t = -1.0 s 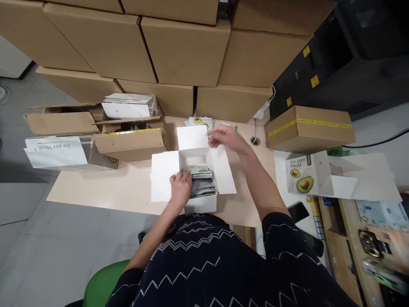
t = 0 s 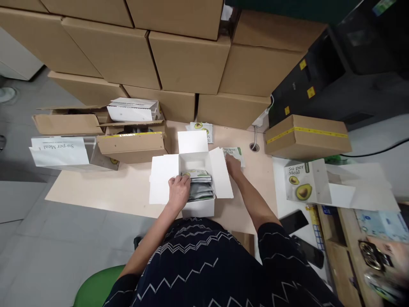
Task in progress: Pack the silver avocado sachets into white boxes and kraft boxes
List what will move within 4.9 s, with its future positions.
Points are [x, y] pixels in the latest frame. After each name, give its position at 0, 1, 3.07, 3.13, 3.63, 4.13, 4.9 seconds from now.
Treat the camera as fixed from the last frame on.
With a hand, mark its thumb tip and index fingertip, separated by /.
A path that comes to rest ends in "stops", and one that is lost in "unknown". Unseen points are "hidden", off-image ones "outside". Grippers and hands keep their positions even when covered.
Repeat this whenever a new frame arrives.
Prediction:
silver avocado sachet: [218, 145] [196, 167] hidden hidden hidden hidden hidden
silver avocado sachet: [203, 130] [203, 130] [203, 130] [203, 130] [201, 128] [212, 138] [195, 163]

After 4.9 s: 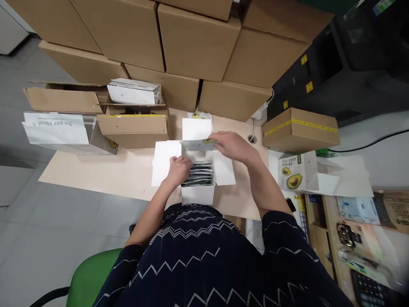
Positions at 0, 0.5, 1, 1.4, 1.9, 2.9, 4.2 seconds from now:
silver avocado sachet: [199, 145] [193, 154] [197, 158] [200, 161] hidden hidden hidden
silver avocado sachet: [202, 116] [202, 116] [202, 116] [202, 116] [202, 116] [212, 129] [197, 152]
right hand: [214, 145]/[208, 142] [196, 152]/[193, 149] unknown

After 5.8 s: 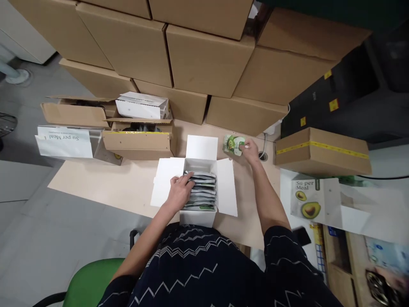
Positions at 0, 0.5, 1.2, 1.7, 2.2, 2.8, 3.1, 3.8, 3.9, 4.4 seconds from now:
white Super Meal avocado box: [199, 185] [199, 185] [199, 187] [200, 184] [208, 182] stops
green and silver avocado sachet: [234, 145] [198, 170] [198, 172] hidden hidden hidden hidden hidden hidden hidden
left hand: [189, 185]/[194, 185] [189, 185]/[194, 185] [186, 200]/[192, 195] [187, 213]/[186, 212] [172, 180]/[168, 167] [169, 179]/[174, 173] [176, 183]/[180, 173] [193, 187]/[190, 161] [193, 186]/[191, 159] [182, 195]/[189, 188]
right hand: [238, 143]/[242, 144] [210, 168]/[205, 166] [211, 158]/[208, 157] [219, 164]/[220, 162] [240, 194]/[241, 201] [236, 188]/[235, 179] [226, 185]/[229, 174] [224, 183]/[228, 165] stops

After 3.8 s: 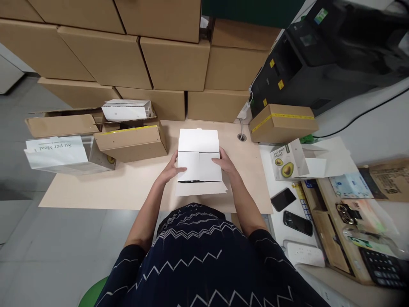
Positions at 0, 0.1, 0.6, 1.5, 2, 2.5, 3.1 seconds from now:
left hand: [186, 168]/[180, 148] [187, 167]/[180, 146] [178, 176]/[184, 170] [187, 171]/[175, 146] [181, 172]/[185, 165] [192, 168]/[193, 162] [194, 179]/[190, 163]
right hand: [212, 159]/[213, 145] [212, 159]/[213, 145] [213, 159]/[214, 147] [219, 151]/[215, 145] [217, 166]/[216, 164] [216, 168]/[215, 163] [211, 182]/[212, 161]

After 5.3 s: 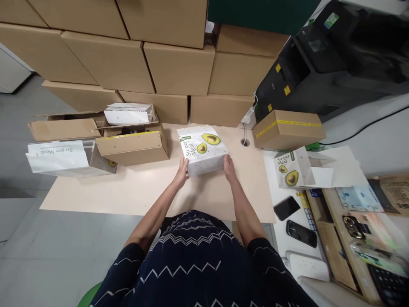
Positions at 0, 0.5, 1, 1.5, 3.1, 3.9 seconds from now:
white Super Meal avocado box: [203, 150] [205, 139] [233, 157] [273, 177] [279, 182] [279, 182]
open kraft box with yellow tape: [133, 146] [133, 146] [133, 146] [133, 146] [189, 130] [228, 118]
left hand: [186, 157]/[185, 153] [181, 135]/[189, 142] [213, 178]/[214, 172] [242, 195]/[243, 180] [211, 131]/[214, 128] [257, 106]/[259, 107]

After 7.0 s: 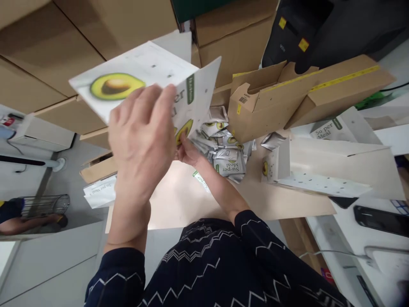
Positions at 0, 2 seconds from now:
white Super Meal avocado box: [150, 94] [236, 145]
left hand: [168, 119]/[175, 89] [189, 185]/[188, 173]
right hand: [178, 132]/[165, 143] [234, 176]/[236, 170]

